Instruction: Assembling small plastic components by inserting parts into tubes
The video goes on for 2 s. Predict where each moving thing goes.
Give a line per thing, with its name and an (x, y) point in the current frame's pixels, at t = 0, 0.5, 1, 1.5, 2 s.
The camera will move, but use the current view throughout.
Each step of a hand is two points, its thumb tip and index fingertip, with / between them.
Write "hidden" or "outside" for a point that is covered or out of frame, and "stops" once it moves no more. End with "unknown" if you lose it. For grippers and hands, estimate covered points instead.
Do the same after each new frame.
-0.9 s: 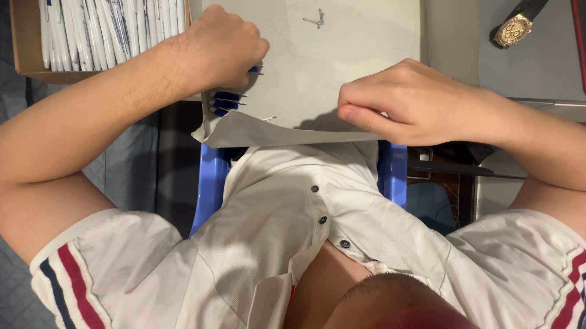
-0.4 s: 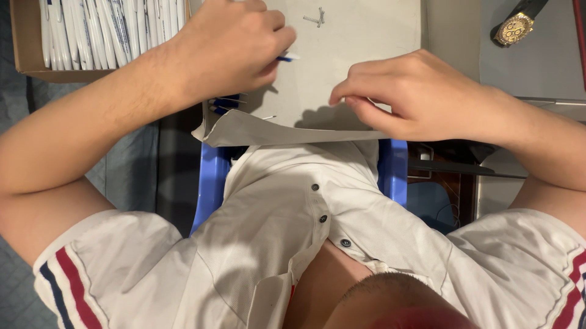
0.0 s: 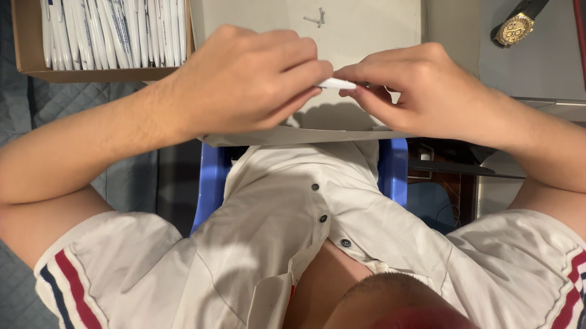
white pen top with blue clip: (333, 84) (337, 90) (335, 89) (334, 93) (334, 98)
white pen barrel with refill: (383, 89) (378, 94) (374, 91) (368, 91) (356, 97)
left hand: (320, 79)/(312, 71) (324, 89)/(313, 79) (322, 88)/(306, 85) (321, 97)/(302, 93) (322, 103)/(325, 116)
right hand: (352, 89)/(335, 82) (354, 93)/(341, 95) (346, 98)/(339, 89) (342, 101)/(343, 70) (343, 105)/(338, 75)

